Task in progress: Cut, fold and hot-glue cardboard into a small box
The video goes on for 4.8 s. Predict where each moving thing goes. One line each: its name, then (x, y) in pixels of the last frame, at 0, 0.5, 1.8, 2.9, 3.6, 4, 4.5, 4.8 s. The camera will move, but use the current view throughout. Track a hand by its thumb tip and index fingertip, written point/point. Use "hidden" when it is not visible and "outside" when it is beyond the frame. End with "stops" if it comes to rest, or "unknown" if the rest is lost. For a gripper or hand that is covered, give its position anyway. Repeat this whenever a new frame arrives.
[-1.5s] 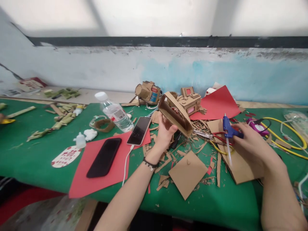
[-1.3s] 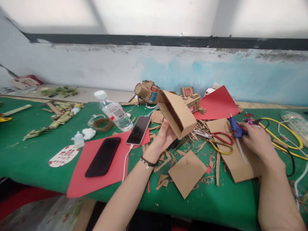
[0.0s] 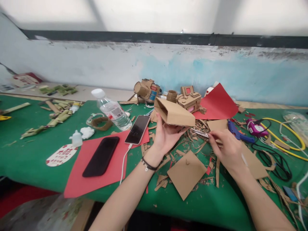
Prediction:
folded cardboard box sleeve: (175, 113) (194, 133) (206, 124) (169, 105) (197, 119) (200, 124) (199, 130) (203, 131)
left hand: (158, 111)/(177, 109) (182, 124)/(198, 125) (191, 128)/(189, 124) (155, 112)/(151, 111) (181, 121)/(176, 113) (188, 126)/(182, 113) (189, 129)/(185, 115) (186, 130)/(188, 118)
right hand: (210, 137)/(208, 134) (205, 148)/(204, 124) unknown

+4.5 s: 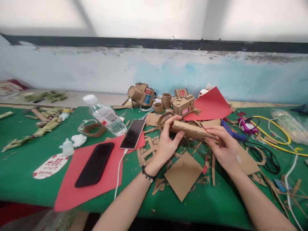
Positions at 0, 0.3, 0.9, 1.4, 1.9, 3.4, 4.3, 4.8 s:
folded cardboard box sleeve: (193, 131) (197, 131) (199, 136) (195, 138) (193, 138) (193, 139) (193, 143) (194, 137)
left hand: (183, 130)/(179, 117) (181, 132)/(182, 119) (185, 135)/(184, 120) (181, 131)/(180, 118) (179, 129)/(179, 118) (178, 128)/(179, 118) (179, 128)/(182, 119) (182, 127)/(180, 130)
right hand: (206, 139)/(207, 132) (211, 137)/(215, 127) (219, 130)/(220, 125) (209, 132)/(213, 129) (207, 134)/(209, 131) (211, 134)/(212, 131) (209, 135)/(209, 134) (210, 133)/(210, 129)

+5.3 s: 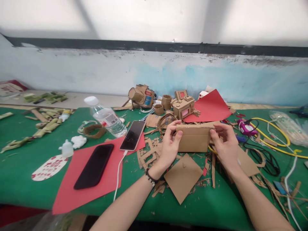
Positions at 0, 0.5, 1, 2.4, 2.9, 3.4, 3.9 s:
left hand: (182, 130)/(181, 132) (169, 126)/(180, 124) (174, 127)/(174, 133) (179, 130)/(176, 136) (179, 130)/(177, 136) (180, 131)/(178, 137) (181, 132)/(179, 137)
right hand: (211, 131)/(214, 126) (208, 134)/(209, 129) (205, 136)/(207, 131) (206, 140)/(203, 137) (203, 141)/(203, 135) (205, 140)/(203, 137) (205, 140)/(202, 138)

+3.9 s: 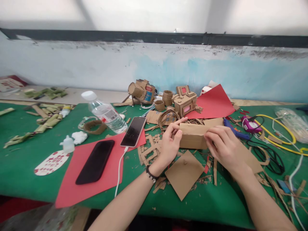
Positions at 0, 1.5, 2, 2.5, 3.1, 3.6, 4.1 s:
left hand: (183, 129)/(181, 134) (184, 130)/(182, 135) (184, 131)/(184, 134) (183, 130)/(180, 124) (184, 131)/(183, 121) (186, 133)/(186, 127) (172, 120)/(174, 122)
right hand: (207, 138)/(205, 135) (206, 139)/(204, 137) (207, 138)/(206, 136) (209, 138)/(209, 135) stops

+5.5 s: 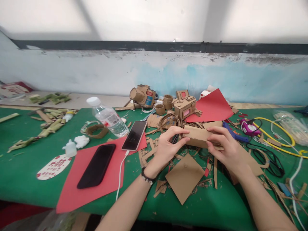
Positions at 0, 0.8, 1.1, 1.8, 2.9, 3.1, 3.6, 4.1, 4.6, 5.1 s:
left hand: (189, 138)/(188, 133) (188, 139)/(189, 132) (188, 138)/(188, 132) (188, 138)/(189, 133) (174, 123)/(169, 118) (177, 125)/(174, 122) (178, 126)/(176, 121) (178, 126)/(174, 122) (178, 126)/(178, 123) (178, 126)/(178, 124)
right hand: (208, 142)/(207, 139) (208, 142)/(207, 139) (207, 142)/(206, 139) (207, 142)/(205, 139) (210, 140)/(209, 135) (210, 140)/(208, 135) (211, 139)/(210, 134) (212, 139)/(210, 134) (212, 138)/(211, 132) (213, 135)/(213, 130)

